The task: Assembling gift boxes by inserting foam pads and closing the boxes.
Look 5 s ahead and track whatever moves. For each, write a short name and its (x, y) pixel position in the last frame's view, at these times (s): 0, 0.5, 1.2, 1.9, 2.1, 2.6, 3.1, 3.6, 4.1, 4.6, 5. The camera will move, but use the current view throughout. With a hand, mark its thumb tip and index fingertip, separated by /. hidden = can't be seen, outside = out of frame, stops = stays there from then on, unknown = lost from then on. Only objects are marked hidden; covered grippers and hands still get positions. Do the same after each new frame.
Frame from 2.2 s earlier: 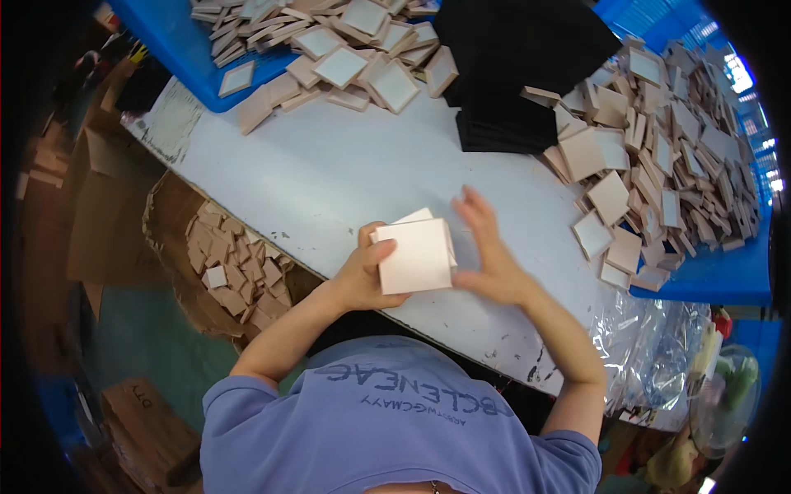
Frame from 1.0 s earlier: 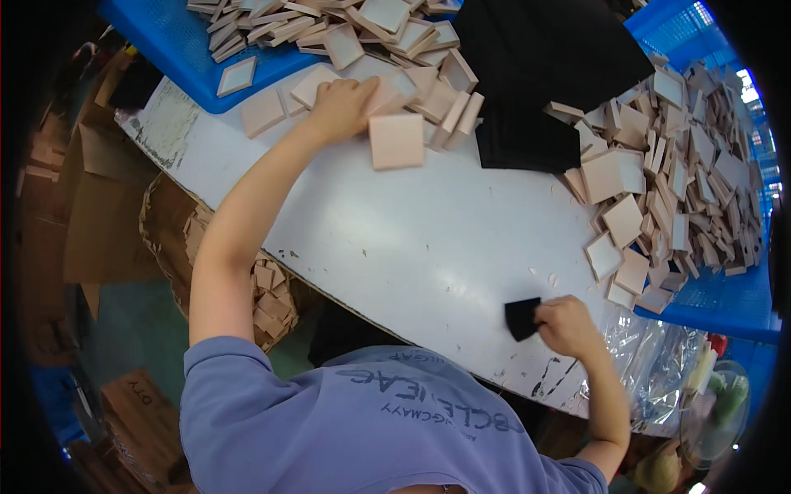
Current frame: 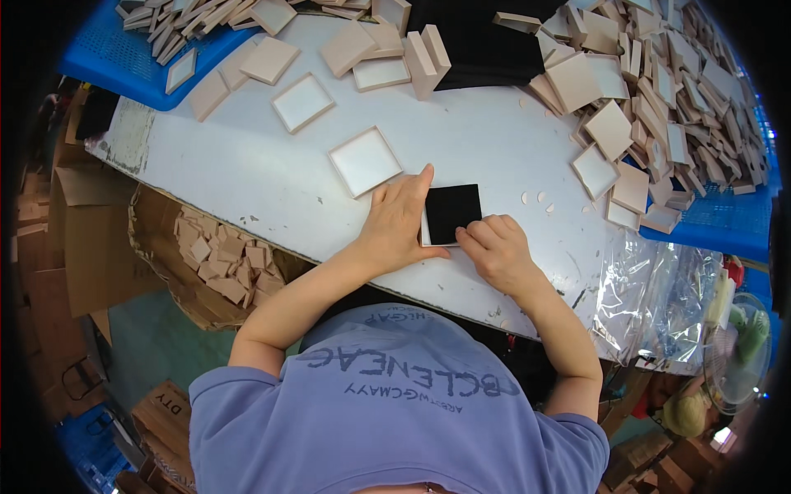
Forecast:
pink box base: (445, 220) (449, 216) (422, 215) (414, 212) (420, 212) (423, 214) (423, 214) hidden hidden hidden hidden
pink box base: (366, 162) (366, 162) (366, 162) (366, 162) (366, 162) (366, 162) (411, 196) (428, 208) stops
pink box lid: (595, 170) (593, 165) (505, 198) (441, 192) (422, 208) (423, 210) (423, 210) hidden hidden hidden hidden
pink box lid: (573, 82) (573, 82) (573, 82) (573, 82) (573, 82) (573, 82) (573, 82) (573, 82) (573, 82) (561, 91) (477, 154)
black foam pad: (452, 212) (447, 215) (422, 212) (411, 210) hidden hidden hidden hidden hidden hidden hidden
black foam pad: hidden hidden hidden hidden hidden hidden hidden (461, 94) (430, 207) stops
left hand: (444, 255)/(433, 173) (442, 251)/(453, 201) (417, 250)/(410, 203) (408, 237)/(403, 175) (407, 243)/(424, 188) (395, 206)/(381, 147) (396, 228)/(404, 174) (418, 239)/(418, 180) (418, 242)/(413, 171) (420, 243)/(431, 203) (422, 245)/(412, 211)
right hand: (472, 246)/(463, 233) (576, 180)/(583, 173) (487, 218)/(512, 182) (448, 228)/(444, 175) (433, 247)/(414, 205) (447, 187)/(439, 145) (488, 52)/(487, 47) (493, 124)/(490, 117) (464, 221)/(453, 208) (578, 109)/(567, 65) (467, 202)/(488, 121)

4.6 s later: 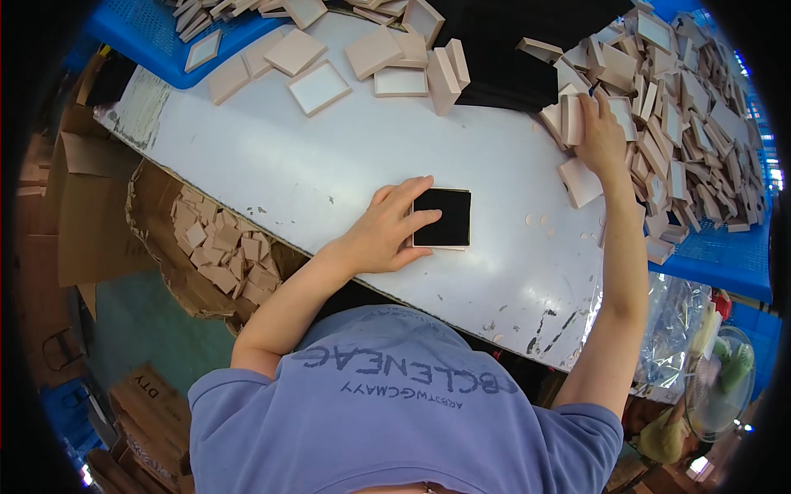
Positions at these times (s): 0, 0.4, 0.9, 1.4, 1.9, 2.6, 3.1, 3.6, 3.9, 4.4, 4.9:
pink box base: (400, 82) (400, 82) (400, 82) (400, 82) (400, 85) (444, 220) (448, 220) (444, 223) (448, 224) stops
pink box base: (442, 80) (442, 80) (442, 80) (442, 80) (442, 80) (442, 80) (442, 80) (442, 80) (442, 80) (442, 80) (423, 77)
pink box lid: (572, 120) (488, 173) (478, 182) (434, 213) (442, 216) hidden hidden hidden hidden hidden hidden
pink box lid: (580, 180) (580, 180) (580, 180) (580, 180) (580, 180) (580, 180) (579, 173) (467, 204) (449, 221) stops
black foam pad: hidden hidden hidden hidden hidden (464, 209) (449, 219) (436, 226) hidden hidden hidden
left hand: (424, 252)/(440, 215) (425, 254)/(420, 220) (425, 252)/(432, 193) (423, 253)/(440, 183) (391, 108)/(389, 92) (439, 254)/(434, 207) (428, 251)/(455, 226) (434, 256)/(441, 186) (432, 261)/(453, 199) (455, 149)/(444, 77) (427, 103)/(428, 51)
right hand: (587, 139)/(582, 96) (474, 218)/(503, 141) (458, 229)/(486, 152) (425, 255)/(438, 186) (533, 92)/(536, 76) (471, 242)/(465, 232) (566, 188)/(588, 157) (468, 241)/(479, 178) (446, 264)/(440, 213) (501, 133)/(510, 102) (505, 74)/(505, 69)

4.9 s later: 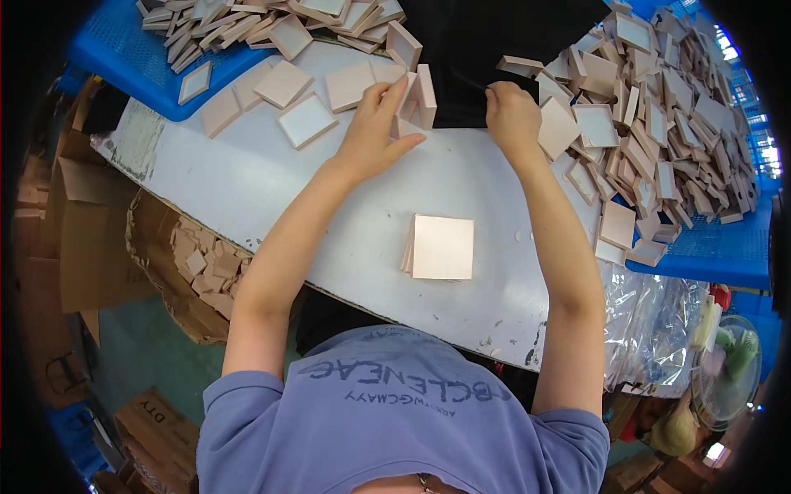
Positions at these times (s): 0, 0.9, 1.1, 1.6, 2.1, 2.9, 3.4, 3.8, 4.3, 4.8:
pink box base: (407, 104) (446, 257) (445, 257) (442, 247) (446, 245) (440, 242) (442, 240) (442, 240) hidden hidden
pink box base: (425, 95) (425, 95) (425, 95) (425, 95) (425, 95) (425, 95) (425, 95) (406, 134) (443, 246) (447, 241)
pink box lid: (556, 128) (556, 128) (556, 128) (556, 128) (542, 170) (443, 235) (444, 237) (444, 237) hidden hidden
black foam pad: (472, 77) (505, 138) (462, 227) (443, 246) (447, 244) hidden hidden hidden hidden hidden
black foam pad: hidden hidden hidden hidden hidden hidden hidden hidden (475, 155) (448, 236)
left hand: (412, 129)/(409, 78) (441, 268)/(454, 223) (438, 290)/(438, 213) (435, 287)/(445, 225) (433, 281)/(458, 263) (434, 274)/(424, 201) (421, 244)/(424, 188) (400, 167)/(392, 161) (442, 276)/(434, 246) (439, 277)/(451, 218)
right hand: (487, 92)/(487, 87) (523, 164)/(523, 156) (493, 258)/(486, 248) (521, 180)/(531, 152) (528, 187)/(564, 151) (457, 271)/(443, 211) (477, 225)/(476, 179) (518, 107)/(518, 98) (509, 172)/(508, 171) (468, 244)/(466, 232)

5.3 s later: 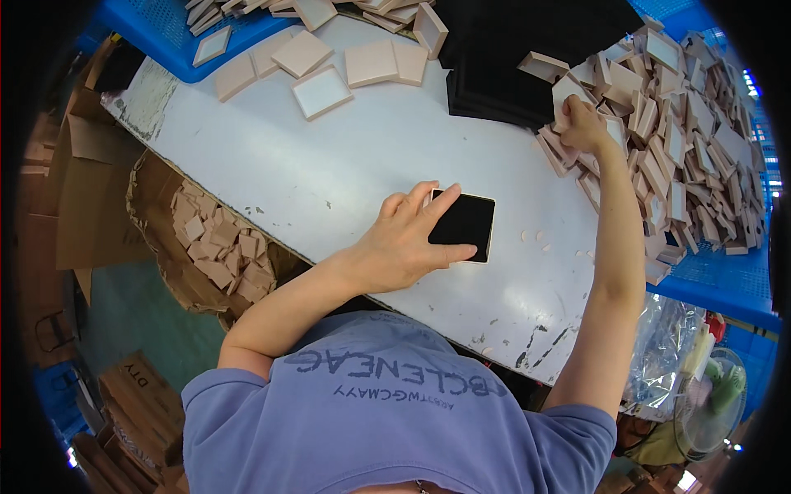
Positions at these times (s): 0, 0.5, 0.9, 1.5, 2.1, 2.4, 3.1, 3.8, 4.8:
pink box base: (461, 226) (453, 228) (450, 226) (435, 214) hidden hidden hidden hidden hidden
pink box base: (323, 93) (323, 93) (323, 93) (323, 93) (323, 93) (320, 98) (413, 188) (416, 203) (418, 213)
pink box lid: (570, 105) (463, 201) (451, 223) (436, 210) hidden hidden hidden hidden hidden
pink box lid: hidden (545, 231) (545, 231) (545, 231) (545, 231) (545, 231) (545, 231) (561, 218) (480, 172)
black foam pad: (461, 225) (441, 240) hidden hidden hidden hidden hidden hidden hidden
black foam pad: hidden hidden hidden hidden hidden (490, 85) (415, 185) (417, 201) (419, 211)
left hand: (438, 261)/(471, 251) (439, 259)/(434, 175) (437, 259)/(461, 201) (413, 253)/(416, 199) (275, 175)/(244, 148) (335, 127)/(315, 101) (407, 219)/(394, 143) (392, 241)/(429, 193) (411, 242)/(435, 224)
right hand: (567, 135)/(567, 113) (460, 244)/(476, 181) (441, 270)/(448, 214) (500, 144)/(508, 118) (507, 96)/(508, 96) (510, 98)/(508, 100) (445, 209)/(439, 202) (578, 231)/(572, 234) (467, 205)/(497, 159)

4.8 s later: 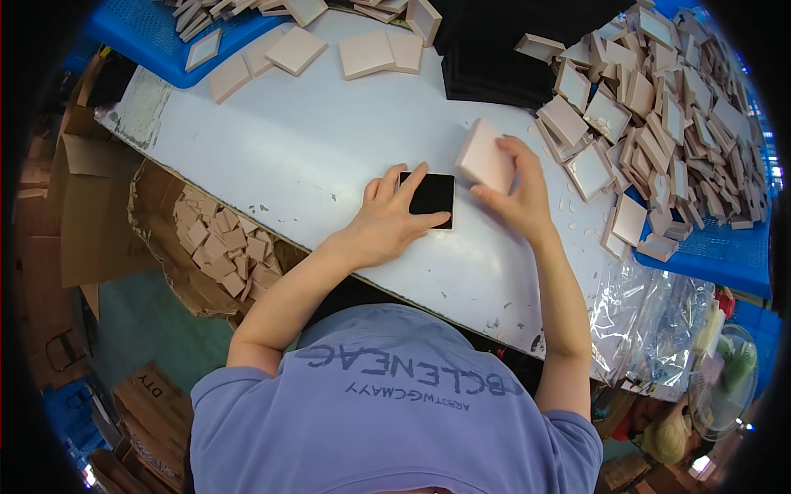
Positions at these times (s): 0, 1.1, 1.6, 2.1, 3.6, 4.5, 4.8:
pink box base: (366, 54) (370, 52) (435, 180) (443, 202) (449, 211) stops
pink box lid: (486, 157) (439, 203) (439, 203) hidden hidden hidden hidden
pink box lid: (562, 120) (562, 120) (562, 120) (562, 120) (450, 208) stops
black foam pad: hidden hidden (532, 79) (443, 200) hidden hidden hidden
stack of black foam pads: hidden hidden hidden hidden (513, 89) (507, 87) (535, 96)
left hand: (420, 231)/(443, 212) (392, 82)/(396, 35) (434, 213)/(426, 155) (436, 243)/(436, 162) (438, 248)/(458, 188) (449, 88)/(472, 62) (452, 92)/(472, 59)
right hand: (474, 191)/(502, 143) (528, 96)/(526, 71) (537, 109)/(537, 99) (451, 220)/(448, 207) (439, 249)/(449, 197) (501, 104)/(502, 65) (534, 119)/(535, 79)

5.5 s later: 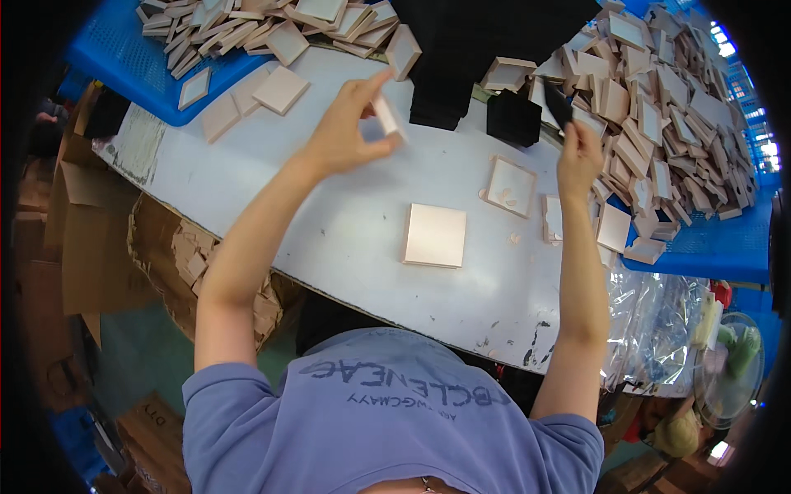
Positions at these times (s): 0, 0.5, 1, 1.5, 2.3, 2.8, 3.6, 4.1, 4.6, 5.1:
pink box base: (386, 116) (438, 227) (441, 237) (441, 238) (434, 235) (434, 234) hidden hidden hidden hidden
pink box base: (279, 90) (279, 90) (279, 90) (279, 90) (279, 90) (273, 87) (447, 237) (454, 237) (452, 233) (445, 237)
pink box lid: (509, 186) (509, 186) (517, 182) (508, 195) (435, 231) (436, 231) hidden hidden hidden hidden
pink box lid: (552, 219) (552, 219) (552, 219) (552, 219) (552, 219) (552, 219) (552, 219) (552, 219) (552, 219) (568, 228)
black foam pad: (557, 105) (439, 223) (443, 234) (443, 235) hidden hidden hidden hidden hidden hidden
black foam pad: hidden hidden hidden hidden hidden hidden (509, 133) (492, 166) (449, 231) (441, 236)
left hand: (390, 149)/(386, 90) (424, 258)/(414, 174) (427, 269)/(442, 241) (431, 268)/(449, 215) (425, 265)/(437, 202) (328, 107)/(310, 78) (435, 270)/(441, 213) (438, 272)/(442, 198) (435, 271)/(423, 182) (430, 275)/(445, 220)
right hand: (556, 129)/(557, 123) (454, 255)/(444, 243) (528, 196)/(530, 199) (459, 253)/(474, 214) (436, 273)/(431, 225) (462, 218)/(470, 173) (531, 153)/(532, 148) (502, 189)/(501, 183) (460, 263)/(460, 255) (579, 234)/(575, 234)

